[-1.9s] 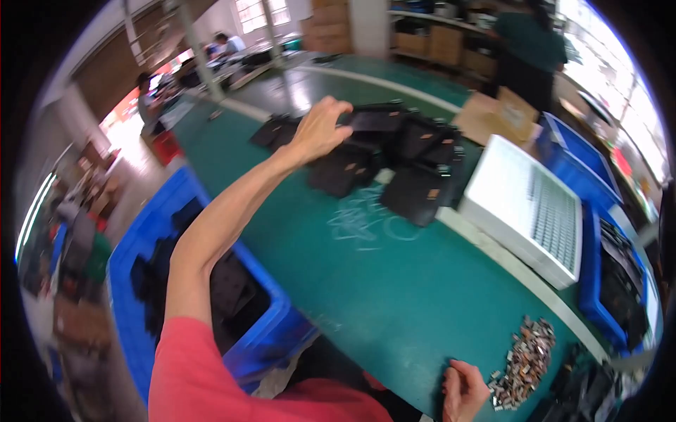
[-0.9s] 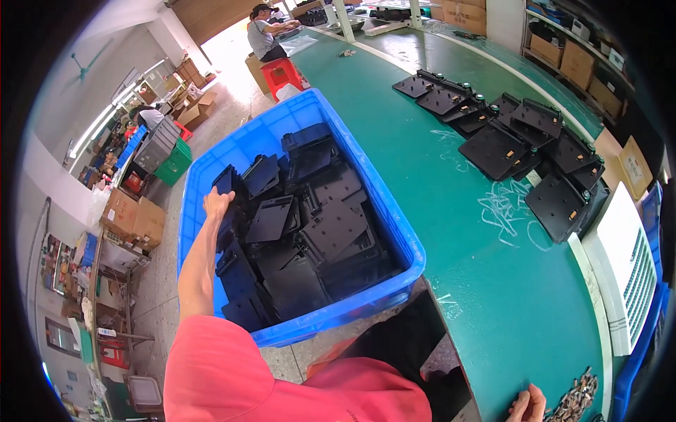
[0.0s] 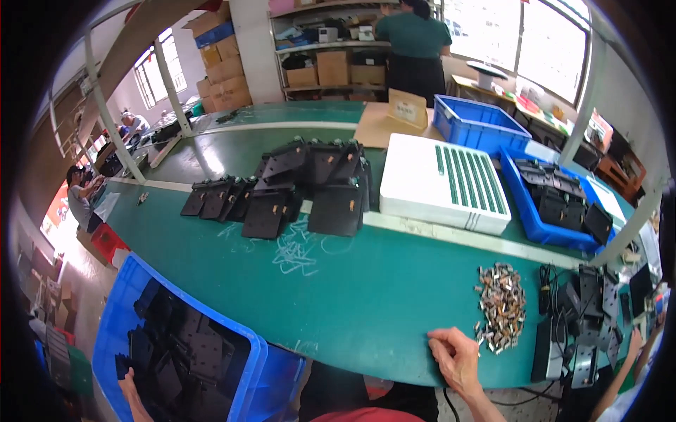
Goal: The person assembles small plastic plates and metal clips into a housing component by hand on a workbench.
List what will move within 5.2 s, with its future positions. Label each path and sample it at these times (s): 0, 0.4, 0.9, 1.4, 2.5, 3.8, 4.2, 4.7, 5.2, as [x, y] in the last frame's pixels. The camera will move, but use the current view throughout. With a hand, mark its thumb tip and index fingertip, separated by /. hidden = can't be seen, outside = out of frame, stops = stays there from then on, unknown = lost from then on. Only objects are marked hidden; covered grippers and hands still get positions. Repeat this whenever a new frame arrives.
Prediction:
black plastic housing plate: [126, 367] [127, 369] [141, 246] [412, 267] [416, 295] [420, 288] stops
left hand: [126, 370]/[122, 379] [125, 369]/[120, 378] [151, 295]/[116, 247] [393, 304]/[398, 244] [374, 286]/[396, 301] [423, 336]/[433, 304] stops
right hand: [433, 344]/[433, 338] [433, 343]/[433, 336] [428, 342]/[427, 335] [429, 340]/[428, 331] [446, 297]/[453, 278] [444, 171]/[440, 169] stops

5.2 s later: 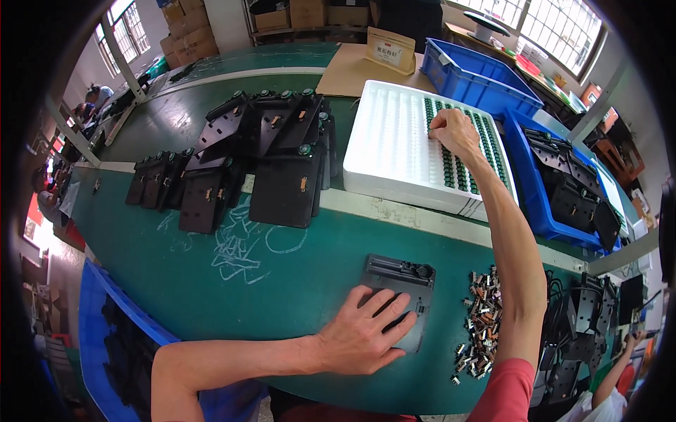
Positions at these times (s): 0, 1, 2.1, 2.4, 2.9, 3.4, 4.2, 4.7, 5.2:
small round green component: [432, 133] [441, 160] [435, 287] [436, 283] [424, 258] [417, 261] [417, 262] [416, 268] [416, 268]
left hand: [398, 353]/[409, 318] [398, 348]/[413, 314] stops
right hand: [432, 135]/[432, 130] [442, 167]/[445, 160] [428, 294]/[433, 276] [425, 293]/[437, 273] [412, 264]/[428, 250] [405, 268]/[424, 254] [410, 270]/[426, 255] [426, 284]/[434, 263] [472, 323]/[475, 311]

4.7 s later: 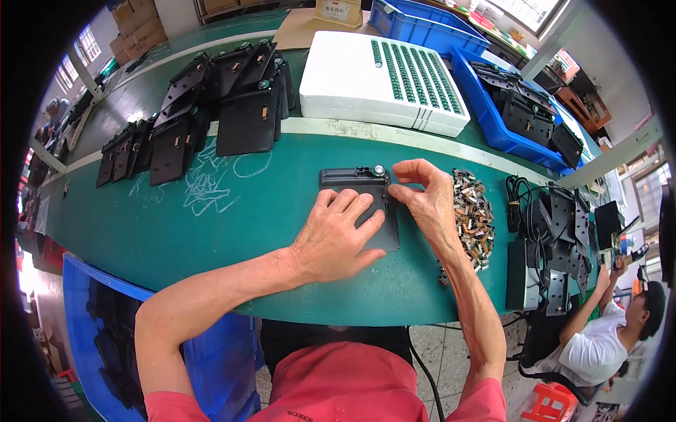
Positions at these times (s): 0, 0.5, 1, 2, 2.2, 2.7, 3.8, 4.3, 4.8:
left hand: [374, 255]/[378, 217] [373, 254]/[377, 215] [372, 254]/[376, 216] [377, 255]/[375, 209] [377, 255]/[375, 210] [378, 256]/[376, 210] [376, 258]/[387, 194] [377, 258]/[393, 189] [376, 258]/[393, 190]
right hand: [391, 190]/[396, 171] [444, 221]/[445, 208] [437, 207]/[434, 196] [396, 222]/[391, 210] [396, 220]/[393, 208] [402, 213]/[394, 209] [398, 214]/[396, 203] [392, 210]/[397, 207] [393, 217]/[396, 206]

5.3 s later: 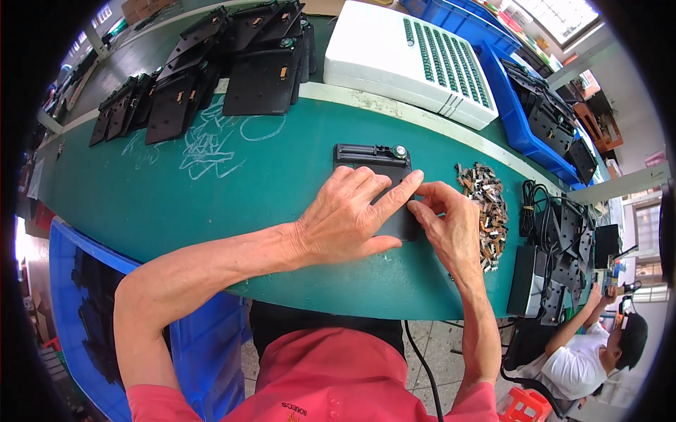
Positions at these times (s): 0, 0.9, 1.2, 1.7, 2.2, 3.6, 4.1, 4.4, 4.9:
black plastic housing plate: [373, 191] [384, 187] [383, 195] [409, 221] [561, 290] [561, 309] [561, 309] [561, 309] hidden
small round green component: [400, 151] [407, 145] [407, 152] [438, 172] [601, 261] hidden hidden hidden hidden
small metal and brown clip: hidden [414, 187] [417, 201] [445, 217] [586, 296] hidden hidden hidden hidden
left hand: [386, 243]/[416, 175] [388, 244]/[416, 177] [387, 251]/[422, 197] [378, 250]/[398, 186] [367, 240]/[384, 184] [363, 230]/[390, 197] [395, 232]/[414, 201] [372, 227]/[384, 197] [374, 235]/[391, 204]
right hand: [413, 206]/[419, 194] [418, 227]/[419, 199] [418, 237]/[419, 207] [452, 261]/[446, 232] [580, 332]/[583, 313] [552, 327]/[554, 328] [417, 265]/[413, 252] [449, 187]/[443, 176] [542, 82]/[538, 79]

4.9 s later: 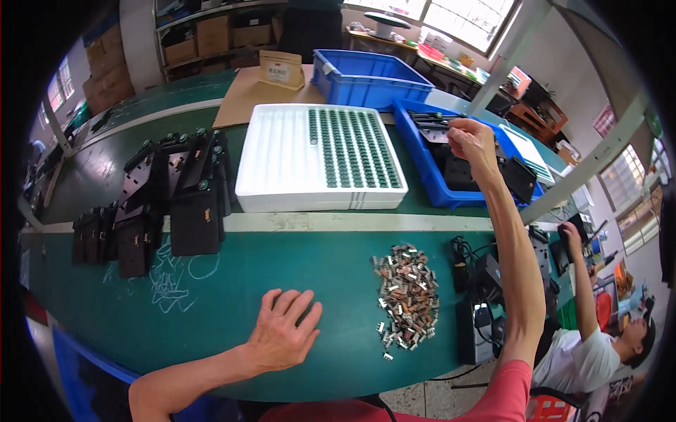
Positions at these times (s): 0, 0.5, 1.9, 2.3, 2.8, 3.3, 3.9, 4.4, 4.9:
black plastic housing plate: hidden outside [138, 421] outside [272, 287] [295, 289] [295, 288] [288, 307] [290, 300]
left hand: [312, 335]/[317, 308] [313, 353]/[316, 338] outside outside/[92, 417] [264, 328]/[257, 241] [276, 331]/[274, 263] [301, 330]/[298, 283] [273, 312]/[272, 288] [296, 340]/[299, 305]
right hand: [448, 129]/[445, 125] [229, 261]/[230, 265] [234, 258]/[234, 260] [234, 263]/[233, 263] [297, 237]/[279, 240] [321, 272]/[323, 255] [305, 267]/[310, 251] [315, 264]/[315, 258] [315, 233]/[315, 228]

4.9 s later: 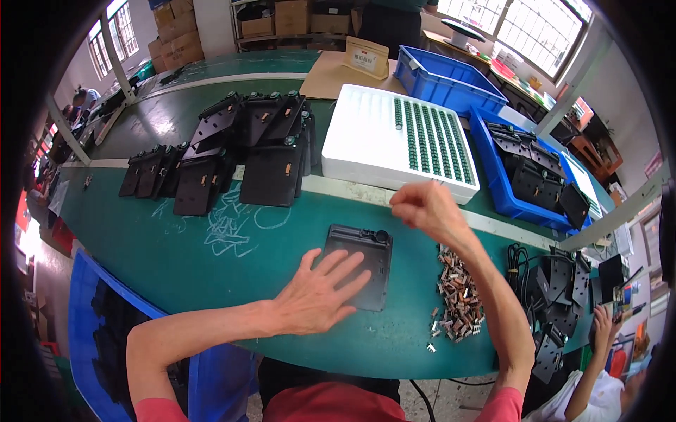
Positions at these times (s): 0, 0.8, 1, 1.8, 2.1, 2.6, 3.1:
small round green component: hidden [403, 125] [403, 125] [393, 121] [383, 170] [392, 227] [401, 232]
right hand: [396, 209]/[395, 205] [407, 126]/[403, 122] [407, 125]/[403, 122] [393, 120]/[395, 117] [386, 173]/[388, 169] [391, 231]/[388, 220] [395, 241]/[398, 225]

